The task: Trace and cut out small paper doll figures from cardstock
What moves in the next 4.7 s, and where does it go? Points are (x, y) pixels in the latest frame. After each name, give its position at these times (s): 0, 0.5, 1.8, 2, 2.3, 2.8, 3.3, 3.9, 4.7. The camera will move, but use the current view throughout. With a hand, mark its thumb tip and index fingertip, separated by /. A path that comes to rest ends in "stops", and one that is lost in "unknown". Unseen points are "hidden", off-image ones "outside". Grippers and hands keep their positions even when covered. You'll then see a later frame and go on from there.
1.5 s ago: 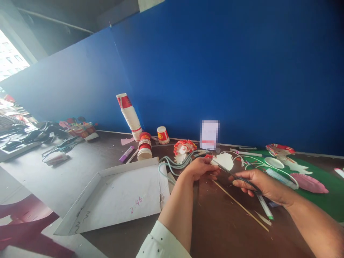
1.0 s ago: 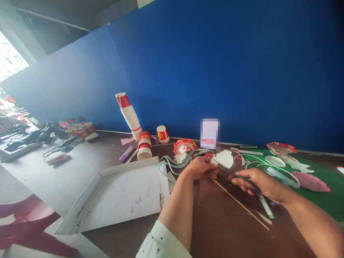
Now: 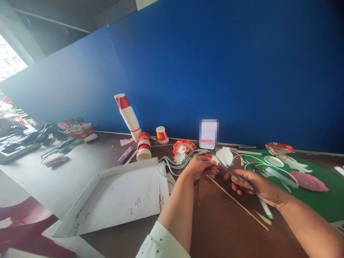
white paper doll cutout: (224, 157) (227, 160) (228, 159) stops
right hand: (229, 174)/(224, 179) (231, 177)/(225, 181) (226, 176)/(229, 183) (226, 177)/(229, 183) (225, 177)/(227, 181) (229, 173)/(221, 178) (228, 173)/(223, 178) (227, 175)/(228, 182) (227, 172)/(225, 178)

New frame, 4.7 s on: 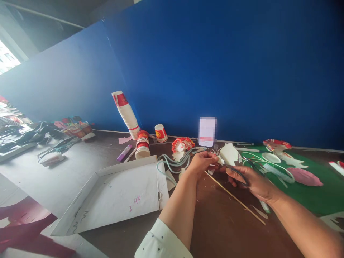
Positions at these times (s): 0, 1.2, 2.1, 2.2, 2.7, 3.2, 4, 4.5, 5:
white paper doll cutout: (228, 154) (229, 152) (227, 146) (222, 143) (220, 144) (225, 149) (229, 151) stops
left hand: (223, 156)/(215, 159) (224, 157)/(218, 159) (223, 152)/(218, 156) (220, 149)/(216, 153) (218, 150)/(213, 154) (223, 152)/(216, 156) (226, 156)/(220, 159) (228, 159)/(219, 160) (229, 159)/(219, 160)
right hand: (225, 169)/(223, 175) (227, 167)/(223, 174) (226, 168)/(220, 167) (225, 169)/(219, 168) (225, 169)/(220, 169) (228, 167)/(224, 172) (226, 169)/(223, 174) stops

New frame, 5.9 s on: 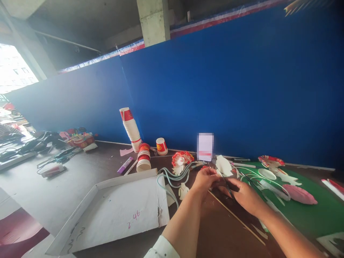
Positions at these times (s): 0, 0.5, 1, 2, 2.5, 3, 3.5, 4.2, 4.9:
white paper doll cutout: (224, 166) (224, 166) (224, 165) (226, 165) (225, 165) (225, 165) (225, 165) (225, 167) (221, 173)
left hand: (225, 175)/(217, 174) (225, 175)/(219, 175) (226, 173)/(219, 175) (224, 173)/(220, 175) (225, 172)/(220, 176) (224, 173)/(220, 176) (224, 173)/(220, 176) (223, 173)/(217, 176) (215, 172)/(213, 173)
right hand: (220, 188)/(216, 180) (226, 186)/(222, 181) (223, 185)/(220, 182) (222, 182)/(221, 187) (222, 183)/(220, 186) (222, 182)/(219, 185) (222, 184)/(219, 185) (223, 187)/(221, 189) (222, 189)/(223, 191)

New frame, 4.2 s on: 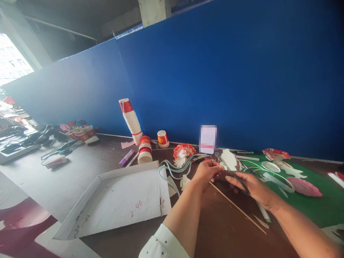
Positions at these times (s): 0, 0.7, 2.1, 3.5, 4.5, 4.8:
black-handled scissors: (233, 175) (232, 177) (264, 159) (259, 162) (252, 165) (252, 165)
white paper doll cutout: (228, 160) (224, 165) hidden (234, 159) (237, 164) (237, 165)
left hand: (226, 166)/(219, 168) (218, 165)/(216, 166) (223, 172)/(219, 178) (242, 165)/(232, 166) (234, 165)/(229, 167) (232, 166)/(228, 168)
right hand: (226, 179)/(223, 180) (225, 181)/(225, 183) (250, 160)/(250, 157) (250, 163)/(248, 158) (242, 167)/(242, 160) (242, 166)/(242, 159)

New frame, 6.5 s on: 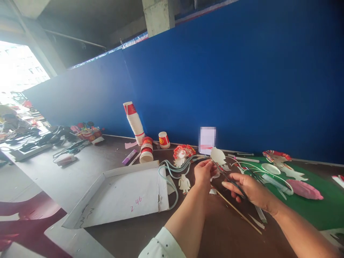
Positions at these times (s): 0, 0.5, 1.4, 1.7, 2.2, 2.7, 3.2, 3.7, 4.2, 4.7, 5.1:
black-handled scissors: (228, 178) (228, 179) (228, 180) (228, 181) (227, 182) (253, 165) (250, 167) (250, 168) (249, 168) stops
white paper doll cutout: (218, 157) (216, 156) (216, 155) (216, 155) (216, 155) (228, 163) (233, 168) (230, 165) stops
left hand: (214, 159)/(213, 161) (213, 158)/(212, 161) (214, 158)/(211, 161) (213, 159)/(210, 160) (213, 159)/(211, 160) (222, 162)/(220, 165) (227, 165)/(224, 169) (222, 165)/(221, 168) stops
right hand: (221, 185)/(225, 187) (222, 186)/(228, 189) (221, 188)/(228, 188) (220, 188)/(227, 188) (220, 188)/(226, 193) (239, 162)/(243, 161) (238, 170)/(240, 164) (238, 171)/(238, 164) (237, 171)/(237, 163) (234, 170)/(237, 164) (233, 170)/(237, 164)

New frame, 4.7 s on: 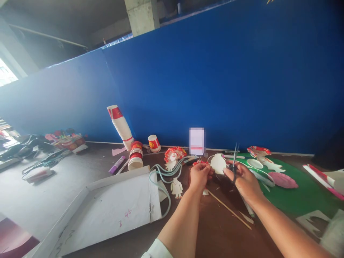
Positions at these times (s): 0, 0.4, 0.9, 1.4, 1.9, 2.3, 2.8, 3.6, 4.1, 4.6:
black-handled scissors: (234, 165) (234, 165) (236, 164) (235, 166) (237, 164) (231, 165) (222, 170) stops
white paper doll cutout: (218, 164) (217, 164) (219, 163) (218, 164) (219, 163) (214, 168) (201, 154) (206, 156) (209, 159) (210, 158)
left hand: (211, 165)/(211, 168) (211, 165)/(211, 167) (213, 165)/(212, 166) (216, 166)/(213, 169) (216, 166)/(214, 168) (210, 162)/(208, 165) (202, 156)/(197, 161) (211, 161)/(206, 164) (217, 163)/(214, 165) (216, 162)/(215, 166)
right hand: (223, 169)/(225, 163) (222, 169)/(226, 162) (224, 168)/(227, 162) (224, 168)/(227, 162) (225, 167)/(228, 161) (220, 171)/(222, 163) (215, 174)/(216, 172) (212, 172)/(212, 182) (212, 172)/(215, 182) (213, 171)/(215, 180)

